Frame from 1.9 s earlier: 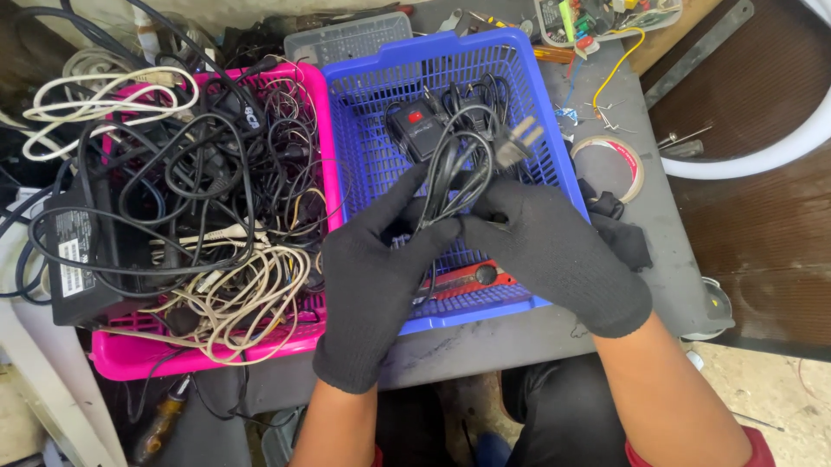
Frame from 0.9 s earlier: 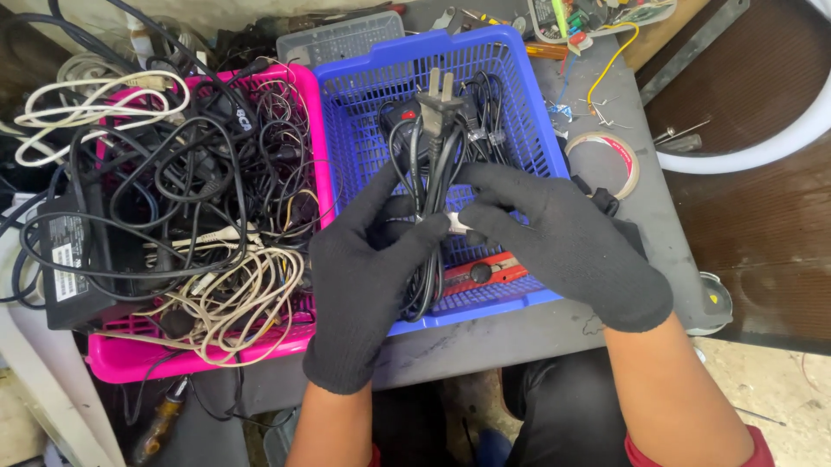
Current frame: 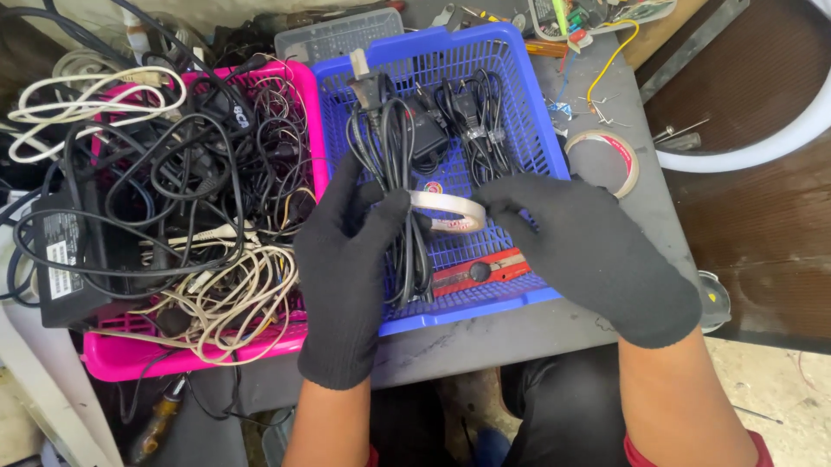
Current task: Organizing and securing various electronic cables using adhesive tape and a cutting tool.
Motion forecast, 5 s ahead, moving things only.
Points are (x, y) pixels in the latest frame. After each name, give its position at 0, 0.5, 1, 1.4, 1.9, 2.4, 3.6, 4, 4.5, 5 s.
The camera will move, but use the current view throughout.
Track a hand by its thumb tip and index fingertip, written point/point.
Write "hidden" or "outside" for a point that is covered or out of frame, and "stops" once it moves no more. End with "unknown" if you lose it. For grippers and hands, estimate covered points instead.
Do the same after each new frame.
black power cord bundle: (396, 195) (387, 191) (342, 179) (376, 187) (412, 204) (418, 206) (441, 214) (457, 185) (467, 167) (431, 180)
roll of clear tape: (447, 211) (433, 212) (401, 189) (431, 201) (459, 220) (461, 235) (470, 249) (473, 228) (463, 222) (445, 244)
red utility knife: (475, 272) (455, 270) (503, 212) (501, 192) (496, 215) (504, 229) (513, 182) (533, 178) (536, 176) (503, 196)
left hand: (402, 195)/(393, 160) (392, 194)/(359, 144) (352, 191)/(328, 140) (382, 197)/(370, 156) (443, 229)/(411, 161) (428, 222)/(409, 172) (407, 203)/(403, 174) (469, 288)/(442, 296) (444, 239)/(351, 152) (463, 196)/(436, 126)
right hand: (510, 218)/(480, 206) (471, 281)/(486, 257) (500, 235)/(517, 254) (481, 216)/(485, 198) (467, 254)/(501, 235) (474, 267)/(510, 256) (453, 182)/(501, 225) (509, 192)/(478, 166) (525, 203)/(500, 140) (503, 224)/(464, 156)

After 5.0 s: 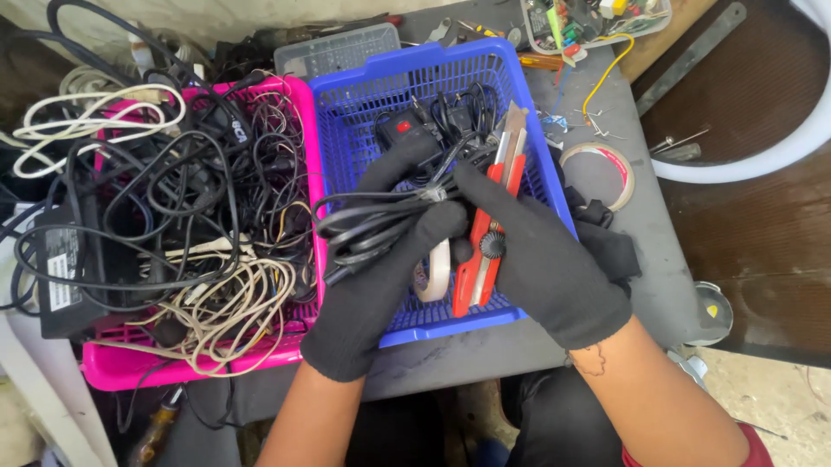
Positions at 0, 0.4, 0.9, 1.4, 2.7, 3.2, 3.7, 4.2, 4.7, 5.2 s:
black power cord bundle: (422, 197) (391, 195) (387, 217) (393, 216) (394, 225) (380, 203) (430, 187) (433, 188) (430, 190) (458, 208)
roll of clear tape: (434, 263) (417, 260) (403, 284) (405, 286) (401, 297) (400, 302) (408, 303) (413, 298) (416, 299) (369, 297)
red utility knife: (492, 214) (490, 210) (467, 238) (456, 241) (464, 199) (444, 217) (491, 169) (496, 168) (481, 174) (479, 170)
left hand: (451, 216)/(424, 147) (364, 185)/(396, 177) (363, 180)/(410, 203) (378, 181)/(421, 201) (381, 187)/(405, 151) (404, 197)/(423, 168) (433, 198)/(437, 168) (424, 194)/(446, 214) (415, 189)/(426, 232) (308, 196)/(347, 184)
right hand: (497, 238)/(456, 171) (454, 199)/(470, 244) (472, 243)/(479, 261) (444, 257)/(458, 230) (420, 226)/(453, 213) (435, 234)/(455, 236) (449, 182)/(471, 222) (451, 184)/(500, 211) (441, 201)/(501, 213) (446, 182)/(501, 206)

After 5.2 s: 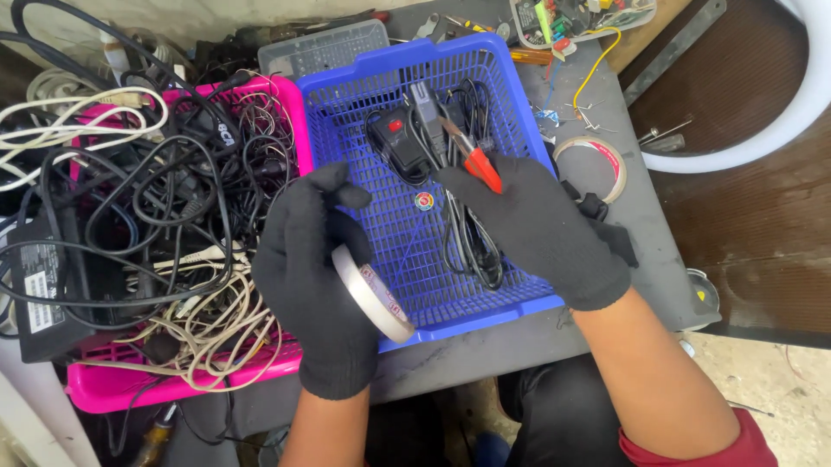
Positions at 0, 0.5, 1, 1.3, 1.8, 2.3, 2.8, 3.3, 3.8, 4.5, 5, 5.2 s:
black power cord bundle: (461, 201) (391, 200) (360, 193) (361, 192) (360, 195) (358, 167) stops
roll of clear tape: (373, 293) (361, 297) (365, 298) (364, 298) (364, 302) (366, 298) (384, 290) (392, 287) (372, 286) (395, 236) (409, 226) (431, 217)
red utility knife: (478, 163) (399, 164) (368, 153) (363, 160) (367, 158) (374, 191) (464, 151) (619, 169) (447, 224) (447, 231) (469, 241) (469, 241)
left hand: (308, 192)/(347, 178) (307, 219)/(313, 185) (317, 215)/(324, 187) (314, 217)/(322, 184) (308, 213)/(325, 185) (314, 214)/(328, 186) (340, 189)/(369, 175) (359, 187)/(389, 183) (329, 236)/(333, 189) (330, 194)/(338, 163) (360, 209)/(359, 167) (369, 201)/(369, 168)
right hand: (444, 176)/(500, 199) (390, 194)/(423, 194) (352, 177)/(387, 175) (350, 184)/(391, 198) (351, 175)/(380, 192) (389, 212)/(398, 221) (454, 169)/(455, 169) (591, 153)/(581, 186) (460, 252)/(437, 215) (439, 253)/(456, 237) (425, 221)/(414, 185) (441, 219)/(420, 192)

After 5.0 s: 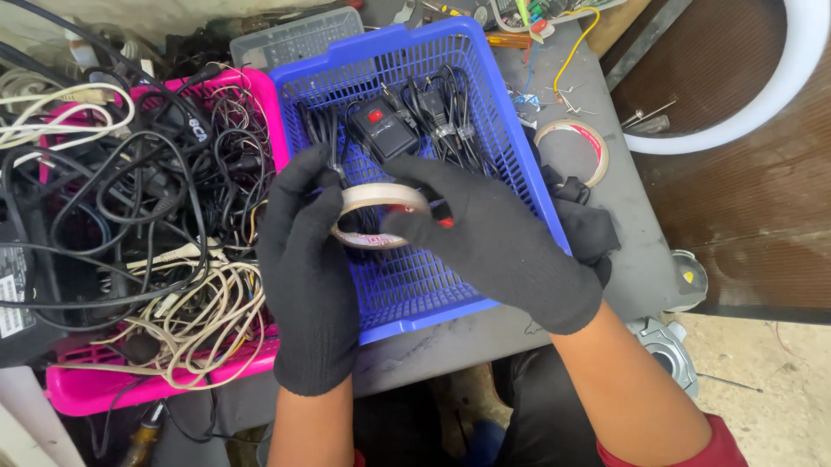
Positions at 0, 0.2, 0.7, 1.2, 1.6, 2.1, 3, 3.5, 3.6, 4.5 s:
roll of clear tape: (380, 215) (398, 205) (417, 219) (406, 228) (395, 213) (383, 216) (357, 221) stops
left hand: (328, 201)/(326, 158) (337, 192)/(337, 158) (364, 187)/(391, 183) (389, 186)/(392, 216) (381, 187)/(384, 199) (362, 184)/(359, 173) (320, 176)/(312, 162) (313, 189)/(304, 161) (294, 205)/(281, 162) (283, 206)/(282, 190)
right hand: (395, 210)/(386, 174) (412, 206)/(389, 180) (458, 213)/(419, 186) (413, 202)/(389, 178) (397, 212)/(377, 171) (392, 220)/(363, 174) (387, 186)/(352, 127) (385, 201)/(357, 142) (384, 204)/(361, 140) (384, 210)/(363, 146)

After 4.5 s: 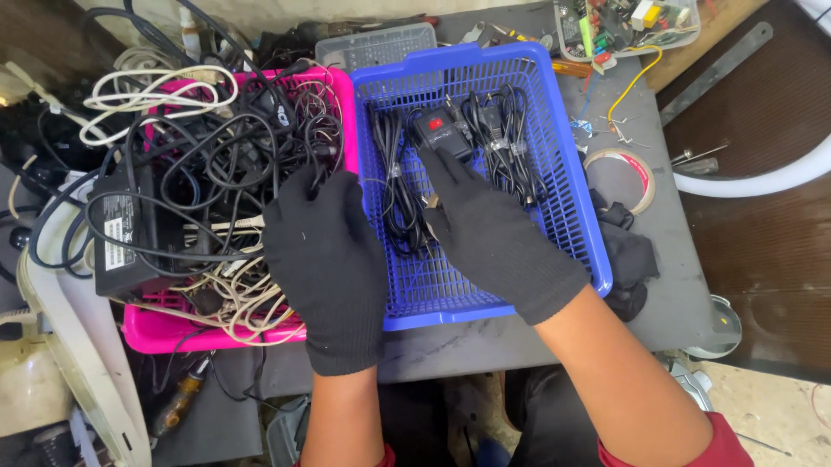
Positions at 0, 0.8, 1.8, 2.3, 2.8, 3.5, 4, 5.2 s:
white cable: (158, 99) (158, 99) (158, 99) (175, 91) (129, 30) (501, 125) (477, 144) (457, 188)
left hand: (350, 194)/(351, 180) (330, 202)/(346, 174) (241, 225)/(239, 207) (118, 121)/(123, 61) (116, 75)/(77, 91) (465, 172)/(471, 131) (481, 193)/(464, 128) (450, 204)/(457, 167)
right hand: (432, 213)/(423, 152) (420, 212)/(407, 153) (438, 182)/(416, 162) (417, 209)/(397, 180) (413, 218)/(395, 186) (476, 179)/(468, 147) (500, 171)/(505, 148) (473, 189)/(446, 144)

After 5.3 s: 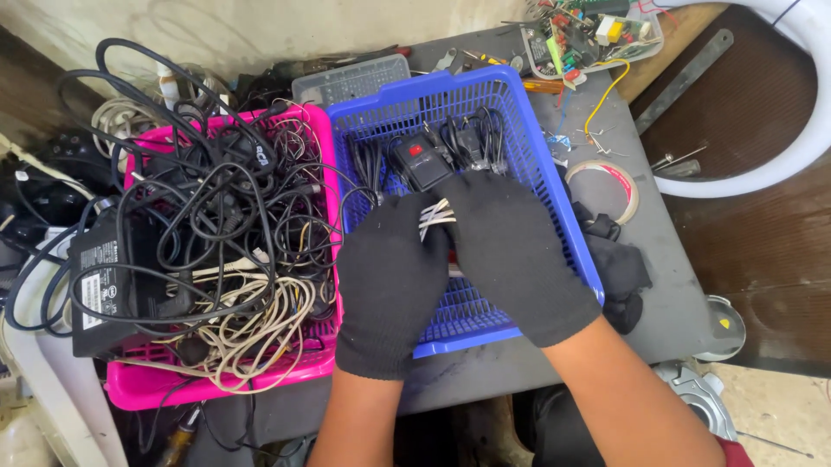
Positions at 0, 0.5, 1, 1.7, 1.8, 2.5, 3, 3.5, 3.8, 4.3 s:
white cable: (436, 215) (435, 195) (436, 205) (405, 197) (402, 195) (430, 178) (416, 176) (396, 179) (517, 140) (488, 136)
left hand: (432, 231)/(434, 200) (436, 207)/(414, 148) (423, 223)/(421, 181) (432, 208)/(416, 187) (428, 205)/(410, 183) (435, 208)/(437, 200) (418, 202)/(416, 197) (411, 198)/(399, 239) (350, 192)/(380, 207) (417, 212)/(397, 152)
right hand: (457, 222)/(418, 153) (475, 214)/(443, 174) (460, 219)/(442, 195) (435, 239)/(422, 205) (430, 234)/(419, 183) (441, 242)/(430, 207) (422, 259)/(427, 168) (450, 189)/(428, 177) (520, 135)/(502, 136) (478, 168)/(461, 154)

